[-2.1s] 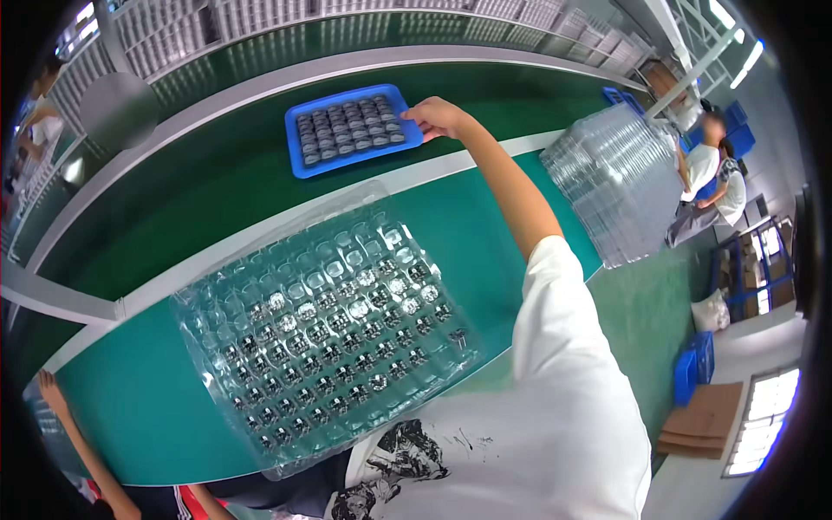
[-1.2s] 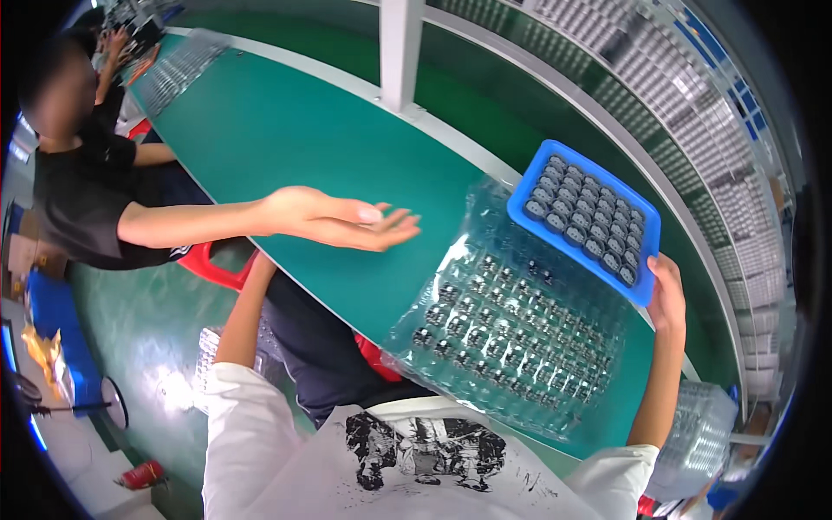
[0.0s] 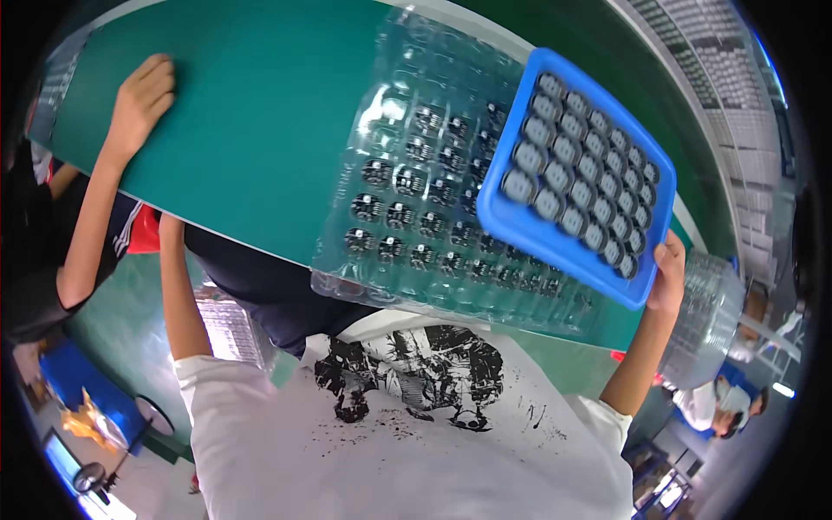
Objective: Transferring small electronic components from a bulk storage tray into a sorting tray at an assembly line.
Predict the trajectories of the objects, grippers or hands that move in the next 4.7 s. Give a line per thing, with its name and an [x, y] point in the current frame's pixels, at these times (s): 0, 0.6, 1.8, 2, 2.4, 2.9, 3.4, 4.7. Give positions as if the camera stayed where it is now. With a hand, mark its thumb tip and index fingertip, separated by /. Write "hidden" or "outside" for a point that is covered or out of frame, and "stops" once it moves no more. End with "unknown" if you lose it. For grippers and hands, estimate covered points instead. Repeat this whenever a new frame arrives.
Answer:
blue plastic tray of gray housings: [581, 175] [499, 242] [514, 240] stops
small round circuit board: hidden hidden hidden hidden hidden hidden [419, 115] [480, 200]
small round circuit board: hidden hidden hidden hidden hidden hidden [438, 122] [526, 185]
left hand: [224, 172]/[213, 143] [327, 225]/[336, 202] [466, 166]/[481, 155] [465, 173]/[480, 162] [465, 178]/[477, 167] [440, 134]/[449, 122] [411, 123]/[410, 106] [456, 209]/[469, 199]
right hand: [661, 245]/[642, 216] [586, 284]/[591, 293] [517, 194]/[524, 186] [512, 191]/[517, 185] [505, 192]/[512, 188] [518, 167]/[521, 157] [445, 134]/[459, 120] [539, 202]/[542, 195]

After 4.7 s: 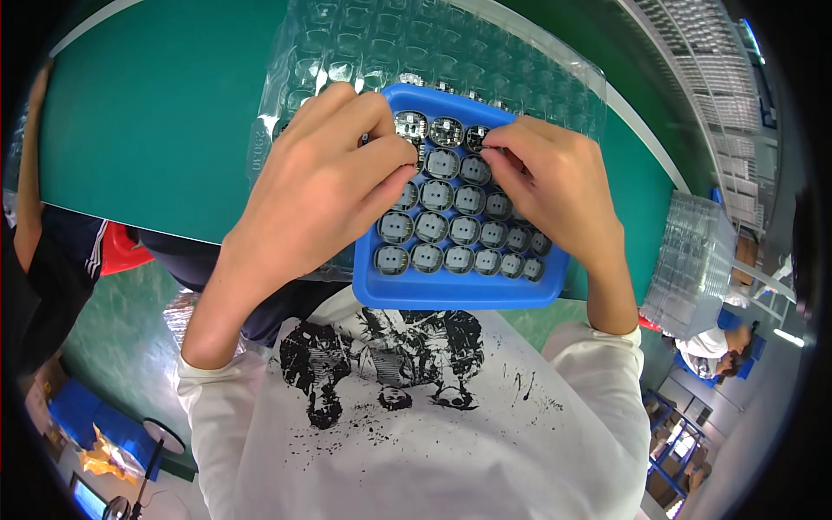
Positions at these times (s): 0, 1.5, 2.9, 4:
small round circuit board: [416, 157] [399, 160] stops
small round circuit board: hidden [341, 90] hidden [433, 164]
small round circuit board: hidden [471, 97] [500, 148] [498, 149]
left hand: [392, 173]/[403, 158] [336, 102]/[343, 86] [390, 133]/[396, 123] [414, 181]/[423, 170]
right hand: [493, 154]/[495, 146] [482, 96]/[479, 90] [509, 168]/[512, 159] [584, 149]/[582, 137]

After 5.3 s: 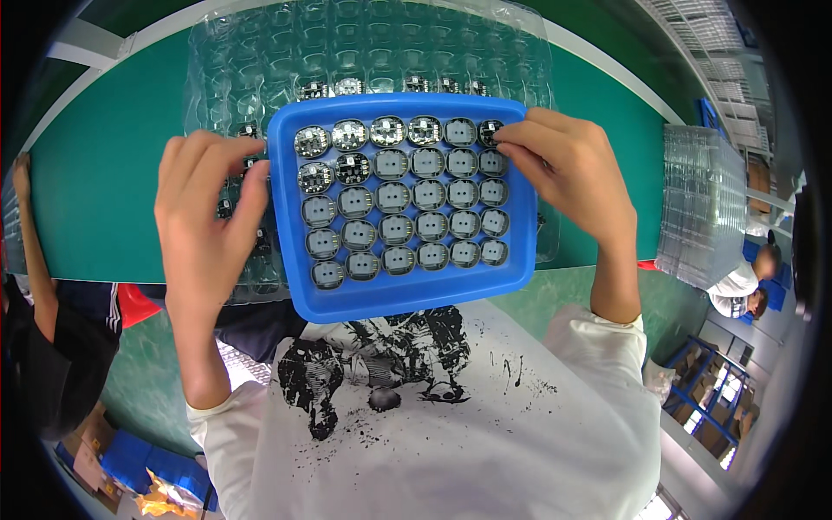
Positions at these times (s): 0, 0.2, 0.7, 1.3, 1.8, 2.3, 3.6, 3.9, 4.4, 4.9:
small round circuit board: hidden hidden [484, 91] [466, 125] [446, 136] stops
small round circuit board: hidden hidden hidden [239, 136] [254, 148] [248, 170] [350, 183] [376, 173] [387, 166] [393, 164]
small round circuit board: [477, 87] [477, 87] [477, 87] [477, 87] [477, 87] [477, 87] [477, 87] [450, 84] [462, 121] [421, 162]
left hand: [254, 170]/[254, 150] [225, 169]/[225, 151] [231, 181]/[229, 155] [230, 144]/[225, 136] [240, 166]/[237, 159] [237, 164]/[234, 158] [319, 208]/[322, 196] [352, 196]/[351, 188] [374, 190]/[372, 178] [380, 182]/[380, 170]
right hand: [510, 147]/[508, 136] [507, 149]/[504, 136] [501, 99]/[495, 93] [497, 131]/[500, 124] [477, 149]/[478, 141] [481, 150]/[482, 141] [483, 95]/[482, 79] [461, 92]/[462, 86] [486, 128]/[490, 120] [447, 181]/[446, 172]

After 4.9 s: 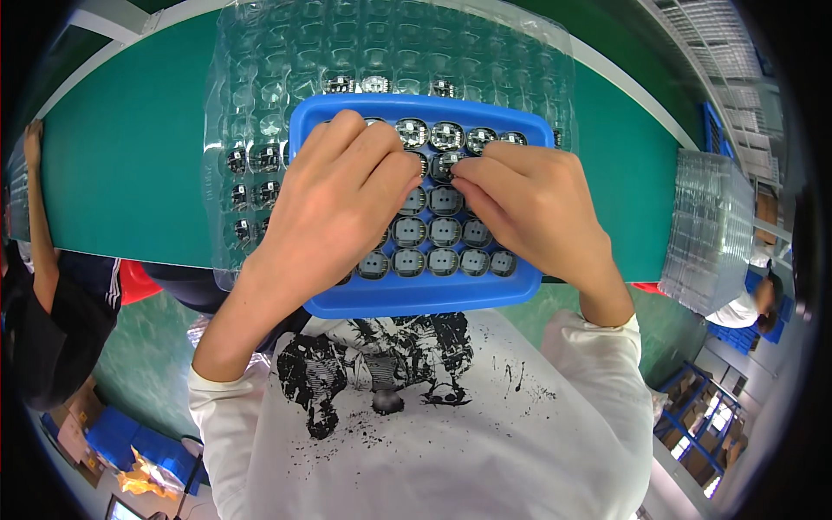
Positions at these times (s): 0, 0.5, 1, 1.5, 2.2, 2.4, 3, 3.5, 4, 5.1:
small round circuit board: [417, 165] [418, 165] [416, 165] [416, 164] [417, 165] [403, 178] stops
small round circuit board: [339, 86] [339, 86] [339, 86] [339, 86] [339, 86] [339, 86] [339, 86] [339, 86] [345, 88] [308, 203]
small round circuit board: [442, 88] [442, 88] [442, 88] [442, 88] [442, 88] [442, 88] [442, 88] [442, 88] [441, 90] [502, 182]
left hand: [402, 181]/[404, 170] [403, 180]/[408, 168] [396, 187]/[401, 175] [394, 186]/[401, 173] [396, 189]/[403, 170] [364, 154]/[370, 125] [392, 191]/[409, 168] [297, 146]/[294, 116] [344, 93]/[337, 83] [291, 223]/[287, 212]
right hand: [468, 186]/[468, 178] [457, 192]/[461, 182] [458, 191]/[459, 178] [459, 192]/[459, 180] [459, 191]/[458, 178] [502, 104]/[499, 95] [488, 180]/[484, 162] [535, 139]/[534, 126] [447, 95]/[451, 85] [519, 205]/[518, 196]

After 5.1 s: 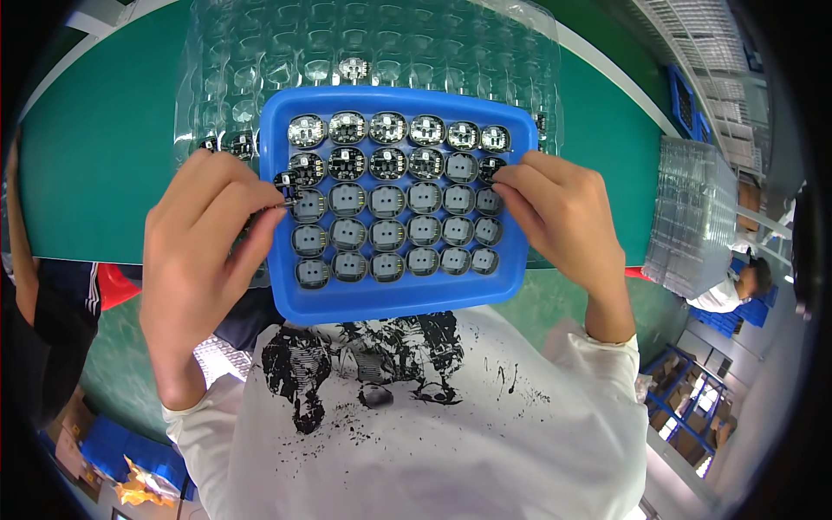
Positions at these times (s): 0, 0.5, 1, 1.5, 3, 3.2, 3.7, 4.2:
small round circuit board: [289, 190] [305, 204] [317, 201] [322, 203] [310, 205] stops
small round circuit board: [354, 69] [354, 69] [358, 74] [467, 136] [459, 167] stops
left hand: [271, 213]/[267, 200] [283, 238]/[283, 226] [293, 242]/[290, 230] [313, 233]/[304, 213] [137, 60]/[140, 65] [143, 57]/[145, 61] [138, 65]/[138, 71] [137, 72]/[137, 78]
right hand: [508, 191]/[507, 182] [524, 154]/[521, 139] [372, 68]/[379, 65] [502, 153]/[503, 149] [637, 71]/[631, 69] [664, 95]/[662, 97] [665, 98]/[662, 95] [664, 89]/[655, 84]

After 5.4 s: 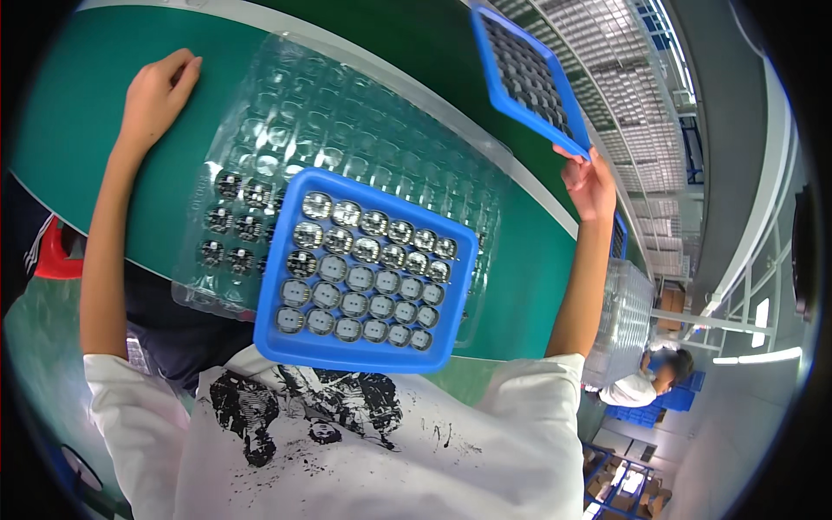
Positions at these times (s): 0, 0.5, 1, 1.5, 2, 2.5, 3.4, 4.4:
blue plastic tray of gray housings: [529, 81] [261, 111] [78, 42] hidden hidden [46, 116] [54, 115] [54, 115]
left hand: [198, 61]/[189, 67] [210, 84]/[213, 64] [207, 61]/[206, 25] [237, 68]/[232, 39] [244, 70]/[229, 74] [240, 71]/[223, 75] [226, 78]/[226, 76] [274, 184]/[283, 157]
right hand: [595, 150]/[577, 156] [531, 88]/[519, 98] outside [118, 58]/[154, 36] [91, 97]/[109, 80] [102, 97]/[116, 85] [414, 44]/[418, 53] [493, 251]/[494, 241]

